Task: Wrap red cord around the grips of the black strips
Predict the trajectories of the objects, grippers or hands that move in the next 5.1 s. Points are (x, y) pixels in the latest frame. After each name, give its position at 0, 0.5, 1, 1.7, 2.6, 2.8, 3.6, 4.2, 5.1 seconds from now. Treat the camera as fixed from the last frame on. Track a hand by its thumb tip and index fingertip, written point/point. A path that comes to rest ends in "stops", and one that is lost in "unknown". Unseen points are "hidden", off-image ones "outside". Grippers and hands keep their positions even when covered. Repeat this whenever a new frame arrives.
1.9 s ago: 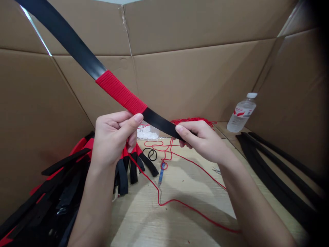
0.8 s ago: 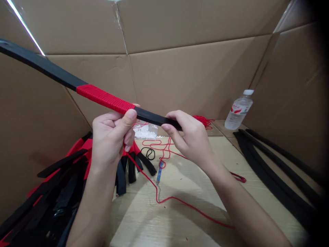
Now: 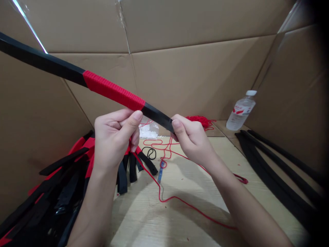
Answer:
black strip with red-wrapped grip: (114, 92) (119, 91) (122, 91) (115, 90) (128, 89) (130, 91) (134, 90) (143, 97) (154, 103)
red wrapping cord: (164, 200) (165, 199) (165, 199) (168, 197) (160, 192) (161, 192) (173, 191) (172, 193) (171, 192)
left hand: (145, 112)/(140, 131) (147, 113)/(138, 137) (151, 117)/(148, 133) (148, 113)/(151, 106) (145, 116)/(148, 122) (147, 116)/(143, 135) (148, 118)/(144, 140) (156, 127)/(144, 149) (163, 130)/(164, 136)
right hand: (172, 119)/(175, 137) (172, 115)/(173, 137) (171, 117)/(175, 142) (162, 121)/(166, 142) (162, 126)/(171, 142) (164, 127)/(176, 144) (169, 128)/(174, 153) (164, 124)/(171, 152) (169, 122)/(175, 153)

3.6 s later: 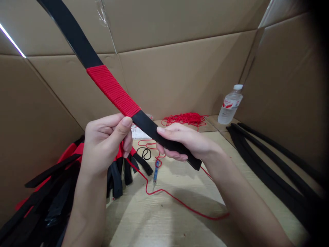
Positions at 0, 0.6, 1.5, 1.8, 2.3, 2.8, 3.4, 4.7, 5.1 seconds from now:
black strip with red-wrapped grip: (114, 92) (126, 98) (138, 103) (133, 111) (131, 114) (132, 114) (126, 101) (115, 89) (113, 86)
red wrapping cord: (159, 191) (159, 193) (158, 193) (156, 193) (154, 193) (154, 193) (155, 190) (164, 195) (166, 196)
left hand: (132, 119)/(130, 142) (142, 127)/(131, 152) (149, 130)/(150, 137) (146, 136)/(154, 121) (145, 137)/(155, 128) (150, 142)/(159, 130) (140, 122)/(146, 119) (132, 116)/(132, 104) (131, 115)/(133, 105)
right hand: (154, 128)/(162, 153) (150, 125)/(159, 152) (155, 122)/(163, 152) (151, 132)/(163, 158) (144, 136)/(162, 153) (138, 139)/(165, 157) (142, 148)/(146, 137) (150, 117)/(157, 138) (151, 120)/(158, 142)

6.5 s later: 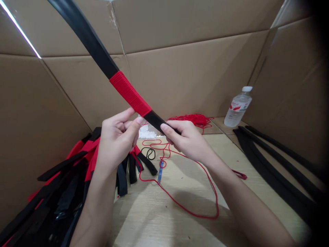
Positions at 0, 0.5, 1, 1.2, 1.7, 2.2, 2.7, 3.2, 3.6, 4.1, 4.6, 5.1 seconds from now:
black strip with red-wrapped grip: (130, 95) (133, 96) (131, 95) (126, 96) (134, 92) (132, 89) (127, 96) (125, 98) (131, 93) (132, 96) (122, 93) (124, 91)
left hand: (143, 118)/(144, 109) (145, 120)/(149, 111) (147, 117)/(151, 111) (146, 116)/(149, 112) (147, 119)/(147, 105) (145, 119)/(147, 107) (146, 122)/(149, 113) (144, 118)/(145, 113) (143, 120)/(144, 114) (146, 121)/(151, 119) (143, 115)/(145, 114) (145, 118)/(145, 107)
right hand: (159, 125)/(171, 139) (161, 128)/(170, 146) (148, 136)/(154, 138) (153, 128)/(154, 128) (158, 120)/(157, 136) (162, 118)/(155, 137) (155, 125)/(153, 148) (157, 126)/(162, 134) (157, 127)/(168, 142) (159, 129)/(163, 149) (150, 134)/(152, 126) (158, 123)/(166, 139)

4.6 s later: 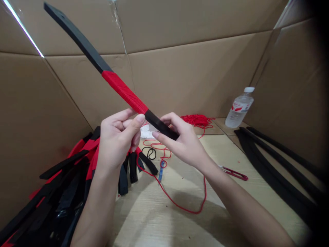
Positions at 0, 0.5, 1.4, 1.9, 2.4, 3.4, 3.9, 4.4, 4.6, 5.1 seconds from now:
black strip with red-wrapped grip: (125, 93) (127, 90) (123, 88) (109, 88) (120, 80) (127, 91) (118, 89) (119, 87) (112, 86) (128, 90)
red wrapping cord: (177, 205) (177, 204) (175, 205) (175, 202) (168, 200) (167, 199) (165, 195) (163, 195) (162, 192) (156, 192)
left hand: (146, 115)/(148, 113) (147, 118)/(147, 107) (146, 121)/(151, 108) (141, 116)/(143, 109) (140, 118)/(144, 109) (144, 116)/(146, 119) (145, 118)/(148, 123) (146, 118)/(150, 108) (143, 115)/(144, 107) (143, 120)/(145, 128)
right hand: (151, 133)/(154, 125) (160, 123)/(168, 138) (157, 128)/(158, 148) (156, 129)/(161, 126) (162, 124)/(167, 139) (154, 132)/(152, 137) (159, 122)/(159, 143) (153, 132)/(154, 135) (152, 131)/(152, 133) (157, 127)/(161, 152)

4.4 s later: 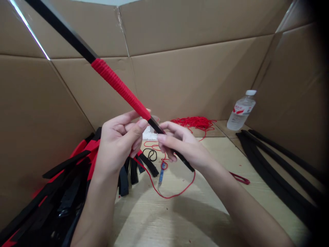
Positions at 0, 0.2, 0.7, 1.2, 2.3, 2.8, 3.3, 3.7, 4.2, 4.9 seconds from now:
black strip with red-wrapped grip: (122, 91) (116, 90) (131, 93) (120, 89) (124, 87) (125, 91) (131, 92) (124, 104) (129, 101) (132, 97)
red wrapping cord: (164, 197) (163, 195) (158, 194) (160, 190) (156, 189) (156, 187) (156, 188) (156, 186) (151, 187) (155, 181)
left hand: (148, 121)/(152, 111) (145, 118)/(147, 110) (145, 122)/(147, 130) (143, 115)/(142, 123) (147, 120)/(151, 120) (145, 117)/(142, 128) (149, 124)/(156, 116) (154, 127)/(150, 130) (152, 131)/(153, 132) (155, 131)/(152, 123)
right hand: (155, 134)/(156, 137) (154, 133)/(154, 135) (159, 129)/(162, 154) (152, 134)/(159, 131) (160, 129)/(162, 148) (152, 133)/(156, 142) (160, 131)/(162, 147) (156, 139)/(157, 141) (156, 131)/(156, 140) (157, 128)/(154, 138)

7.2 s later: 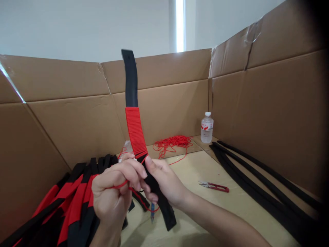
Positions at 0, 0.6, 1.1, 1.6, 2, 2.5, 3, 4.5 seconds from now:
black strip with red-wrapped grip: (136, 132) (125, 142) (115, 155) (112, 152) (100, 144) (104, 143) (97, 142) (97, 138)
red wrapping cord: (129, 187) (118, 163) (133, 160) (126, 166) (121, 170) (125, 185) (122, 191) hidden
left hand: (131, 177)/(123, 199) (112, 153)/(119, 160) (120, 156)/(130, 160) (106, 165)/(126, 162) (109, 150)/(122, 148) (111, 147)/(104, 169) (133, 176)/(127, 153) unknown
right hand: (147, 154)/(141, 178) (138, 162)/(136, 182) (134, 171)/(132, 202) (127, 186)/(124, 196) (133, 173)/(130, 175) (133, 169)/(129, 181) (136, 174)/(138, 201) (131, 177)/(138, 183)

